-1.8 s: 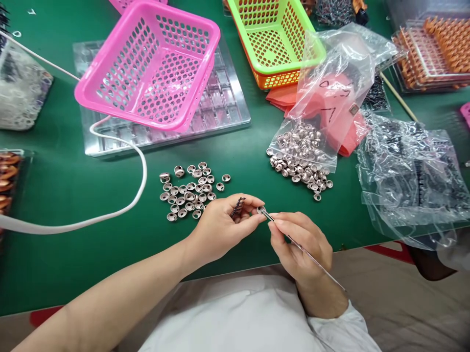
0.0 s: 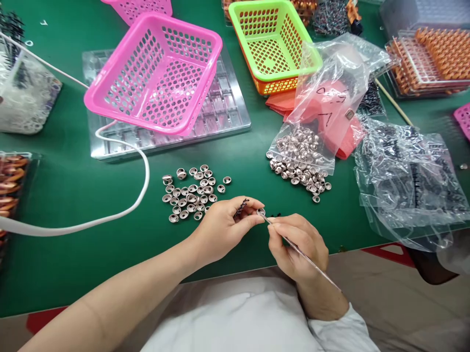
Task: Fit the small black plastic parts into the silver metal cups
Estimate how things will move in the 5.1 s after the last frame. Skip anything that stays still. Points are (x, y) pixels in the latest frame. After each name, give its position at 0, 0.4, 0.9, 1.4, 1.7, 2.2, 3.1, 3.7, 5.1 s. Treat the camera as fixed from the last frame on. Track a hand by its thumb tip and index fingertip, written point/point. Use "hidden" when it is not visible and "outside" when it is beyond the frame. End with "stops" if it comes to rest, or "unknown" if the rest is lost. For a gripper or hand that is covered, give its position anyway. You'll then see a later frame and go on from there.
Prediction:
metal tweezers: (302, 253) (317, 233) (314, 236) (312, 237) (312, 237) (314, 237) (363, 248) (357, 246) (315, 240)
silver metal cup: (261, 212) (262, 214) (263, 216) (263, 216) (262, 217) (214, 190) hidden hidden hidden
left hand: (265, 215)/(264, 210) (266, 218)/(265, 213) (266, 219)/(267, 214) (265, 220)/(268, 214) (262, 219)/(265, 215) (215, 194)/(215, 195) (293, 184)/(293, 180) (293, 183)/(294, 179) (270, 224)/(271, 217)
right hand: (273, 228)/(273, 229) (287, 224)/(301, 220) (281, 225)/(290, 226) (279, 226)/(288, 226) (277, 226)/(286, 227) (284, 226)/(294, 227) (333, 229)/(347, 237) (329, 229)/(342, 236) (286, 227)/(298, 228)

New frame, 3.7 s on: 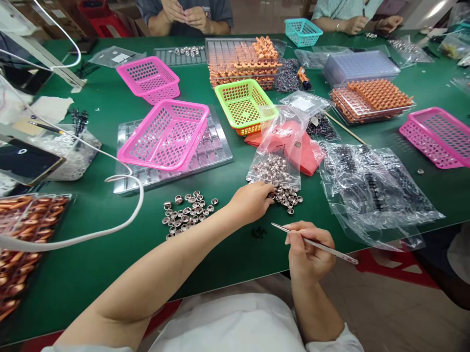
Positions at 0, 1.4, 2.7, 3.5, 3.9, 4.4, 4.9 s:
metal tweezers: (314, 243) (276, 239) (268, 246) (272, 238) (272, 233) (281, 228) (281, 233)
strip of small black plastic parts: hidden (228, 219) (240, 227) (243, 222) (240, 231) (231, 218) (231, 224)
left hand: (271, 199)/(272, 196) (246, 233)/(249, 229) (234, 226)/(240, 219) (231, 225)/(241, 217) (243, 237)/(246, 240) (245, 227)/(247, 222) (243, 226)/(247, 217)
right hand: (293, 232)/(302, 237) (257, 234)/(263, 231) (247, 243)/(250, 239) (253, 234)/(256, 232) (256, 231)/(261, 231) (268, 225)/(274, 226) (262, 228)/(268, 229)

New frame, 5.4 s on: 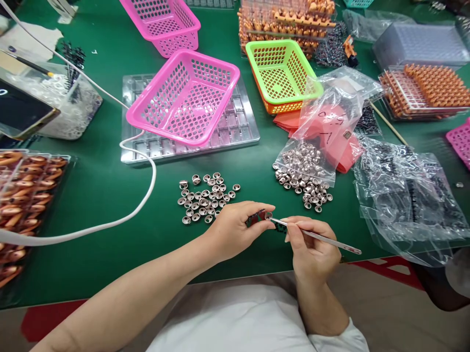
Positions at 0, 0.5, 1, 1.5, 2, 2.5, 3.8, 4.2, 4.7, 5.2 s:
metal tweezers: (316, 236) (317, 236) (315, 236) (315, 236) (317, 238) (316, 239) (314, 239) (310, 246) stops
right hand: (290, 226)/(298, 227) (291, 226)/(298, 228) (287, 227)/(295, 228) (287, 227)/(294, 227) (289, 228)/(297, 227) (287, 228)/(295, 228) (285, 227)/(292, 225) (280, 229)/(286, 227) stops

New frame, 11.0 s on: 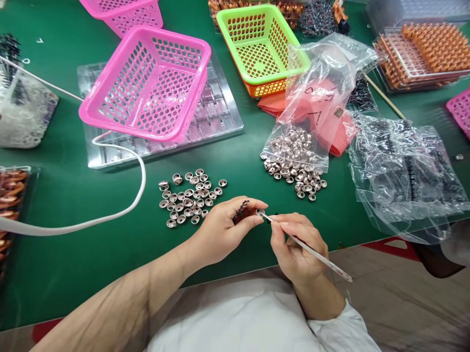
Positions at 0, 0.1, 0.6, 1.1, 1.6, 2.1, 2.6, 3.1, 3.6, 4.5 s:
metal tweezers: (306, 246) (307, 247) (305, 244) (301, 249) (303, 247) (305, 243) (327, 233) (327, 232) (319, 242) (312, 249)
left hand: (260, 216)/(266, 210) (260, 216)/(267, 210) (259, 216)/(266, 211) (259, 216)/(265, 212) (260, 217)/(266, 211) (259, 216)/(266, 212) (266, 221)/(269, 215) (266, 224)/(271, 217) (265, 224)/(270, 219) (262, 223)/(270, 218)
right hand: (272, 227)/(280, 229) (272, 227)/(280, 228) (272, 226)/(277, 227) (270, 228)/(275, 230) (272, 228)/(277, 230) (273, 225)/(279, 225) (302, 221)/(314, 224) (305, 221)/(314, 224) (288, 229)/(298, 231) (278, 232)/(286, 233)

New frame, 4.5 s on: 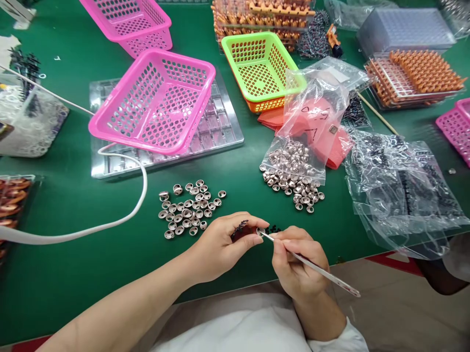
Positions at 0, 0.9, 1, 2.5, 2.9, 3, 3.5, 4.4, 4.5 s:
metal tweezers: (310, 264) (313, 260) (311, 260) (330, 222) (312, 239) (311, 238) (309, 239) (310, 231) (311, 231)
strip of small black plastic parts: (239, 228) (228, 218) (212, 212) (258, 205) (264, 209) (264, 209) (267, 211) (270, 220) (270, 224)
silver metal cup: (261, 231) (247, 221) (228, 215) hidden hidden hidden hidden hidden hidden
left hand: (260, 235)/(268, 230) (247, 224)/(250, 221) (233, 219)/(231, 216) (257, 215)/(265, 203) (257, 222)/(264, 198) (257, 223)/(265, 198) (257, 224)/(263, 201) (263, 232)/(274, 214) (264, 234)/(275, 218)
right hand: (276, 245)/(284, 247) (279, 243)/(288, 245) (280, 244)/(288, 248) (303, 211)/(305, 210) (283, 229)/(287, 229) (281, 229)/(285, 228) (278, 229)/(282, 229) (286, 226)/(290, 229) (287, 227)/(292, 229)

